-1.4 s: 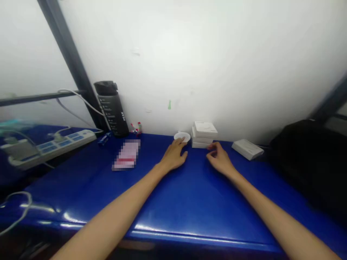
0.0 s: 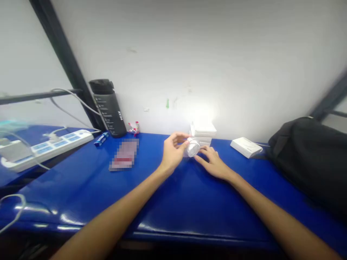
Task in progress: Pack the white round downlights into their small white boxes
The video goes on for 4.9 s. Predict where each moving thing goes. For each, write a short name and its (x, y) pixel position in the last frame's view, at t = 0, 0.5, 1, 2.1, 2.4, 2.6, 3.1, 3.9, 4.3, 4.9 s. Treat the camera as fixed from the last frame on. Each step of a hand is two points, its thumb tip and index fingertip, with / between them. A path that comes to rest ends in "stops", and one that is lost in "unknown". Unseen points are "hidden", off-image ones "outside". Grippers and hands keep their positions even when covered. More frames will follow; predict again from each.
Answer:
white round downlight: (192, 147) (197, 142) (197, 144) (199, 144) (199, 144) (199, 144) (197, 143) stops
left hand: (191, 141)/(188, 138) (190, 139)/(191, 140) (193, 142)/(189, 144) (192, 142)/(189, 143) (191, 142)/(189, 143) (191, 141)/(190, 143) (192, 143)/(187, 143) (193, 145)/(181, 147) stops
right hand: (195, 157)/(193, 155) (205, 143)/(205, 143) (204, 145)/(208, 140) (205, 146)/(209, 141) (205, 146)/(209, 140) (205, 146)/(209, 141) (204, 144)/(206, 143) (202, 146)/(213, 150) (202, 146)/(211, 149) (204, 145)/(211, 142)

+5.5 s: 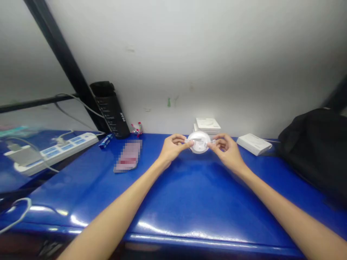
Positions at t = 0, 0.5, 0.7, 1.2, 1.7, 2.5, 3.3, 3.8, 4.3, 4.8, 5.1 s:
left hand: (195, 143)/(187, 141) (196, 141)/(191, 140) (196, 141)/(191, 139) (196, 141)/(192, 141) (198, 144)/(192, 141) (197, 143)/(193, 142) (201, 148)/(192, 147) (201, 149)/(192, 149) stops
right hand: (208, 144)/(214, 140) (209, 143)/(210, 143) (208, 143)/(207, 143) (209, 141)/(207, 144) (210, 140)/(209, 146) (209, 143)/(206, 143) (209, 144)/(210, 147) (209, 143)/(209, 146) (209, 142)/(209, 143) stops

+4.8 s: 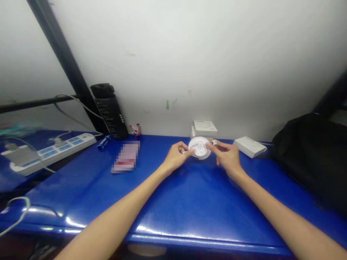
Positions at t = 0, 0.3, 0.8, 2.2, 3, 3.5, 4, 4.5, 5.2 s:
white round downlight: (200, 147) (200, 148) (200, 146) (196, 143) (198, 145) (199, 151) (199, 153) (200, 149) (188, 148)
left hand: (196, 150)/(189, 152) (197, 149)/(189, 152) (197, 147)/(189, 150) (190, 143)/(181, 140) (192, 144)/(188, 140) (193, 146)/(190, 154) (193, 146)/(188, 157) (191, 144)/(188, 154) (187, 142)/(185, 144)
right hand: (206, 144)/(207, 144) (207, 144)/(207, 143) (207, 143)/(208, 144) (203, 147)/(207, 148) (206, 146)/(208, 149) (206, 146)/(216, 162) (205, 146)/(215, 164) (209, 143)/(213, 159) (234, 142)/(248, 140)

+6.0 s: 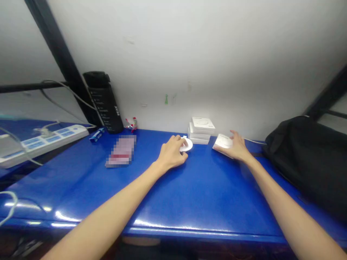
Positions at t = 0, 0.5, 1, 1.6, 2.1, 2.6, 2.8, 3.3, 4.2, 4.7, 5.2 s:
white round downlight: (185, 144) (181, 143) (182, 143) (189, 136) (194, 145) (189, 135) (192, 136) (198, 142) stops
small white cardboard box: (224, 144) (219, 146) (223, 142) (226, 132) (203, 138) (197, 149) (197, 148) (198, 150) (199, 148) stops
left hand: (183, 153)/(186, 148) (181, 143)/(175, 139) (183, 146)/(180, 139) (192, 139)/(185, 134) (191, 148)/(188, 139) (188, 139)/(184, 131) (192, 140)/(189, 133) (193, 144)/(197, 135) (197, 151)/(200, 146) (182, 139)/(184, 133) (183, 141)/(190, 133)
right hand: (215, 147)/(231, 131) (214, 144)/(223, 142) (216, 145)/(230, 135) (223, 139)/(237, 126) (207, 149)/(213, 134) (202, 158)/(201, 137) (202, 157)/(202, 136) (202, 156)/(202, 136) (204, 153)/(208, 131) (203, 151)/(211, 139) (203, 151)/(208, 135)

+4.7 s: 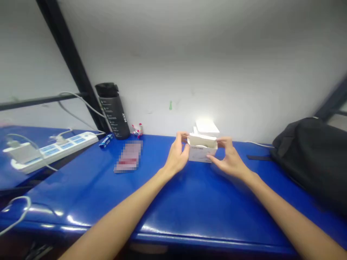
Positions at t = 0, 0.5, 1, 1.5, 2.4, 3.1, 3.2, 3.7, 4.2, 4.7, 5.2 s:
left hand: (187, 144)/(189, 137) (189, 146)/(195, 137) (190, 143)/(194, 137) (191, 145)/(191, 136) (196, 144)/(195, 140) (196, 143)/(197, 144) (196, 143)/(197, 144) (195, 141)/(189, 143) (195, 142)/(190, 145) (197, 146)/(194, 143) (200, 153)/(198, 148)
right hand: (208, 155)/(216, 143) (209, 155)/(213, 139) (210, 155)/(205, 141) (212, 148)/(208, 143) (213, 146)/(216, 144) (215, 142)/(215, 142) (215, 142)/(215, 142) (212, 143)/(215, 143) (212, 144)/(214, 143) (210, 146)/(212, 143) (206, 153)/(208, 147)

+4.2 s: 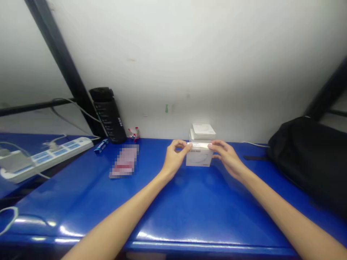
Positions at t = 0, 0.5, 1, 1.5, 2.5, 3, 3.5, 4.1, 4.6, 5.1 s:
small white cardboard box: (199, 155) (199, 155) (199, 157) (199, 156) (195, 153) (211, 134) (203, 139) (187, 144) (185, 141) (179, 138)
left hand: (192, 145)/(187, 148) (193, 148)/(191, 146) (197, 155)/(195, 150) (196, 150)/(190, 144) (197, 148)/(186, 147) (201, 154)/(199, 140) (198, 153)/(200, 142) (178, 152)/(178, 146) (188, 152)/(183, 135) (179, 146)/(182, 133)
right hand: (208, 146)/(210, 145) (206, 148)/(209, 145) (202, 155)/(204, 149) (205, 149)/(206, 147) (204, 167)/(202, 148) (213, 143)/(222, 133) (209, 146)/(210, 147) (201, 162)/(198, 151) (195, 171)/(190, 153) (200, 161)/(197, 148)

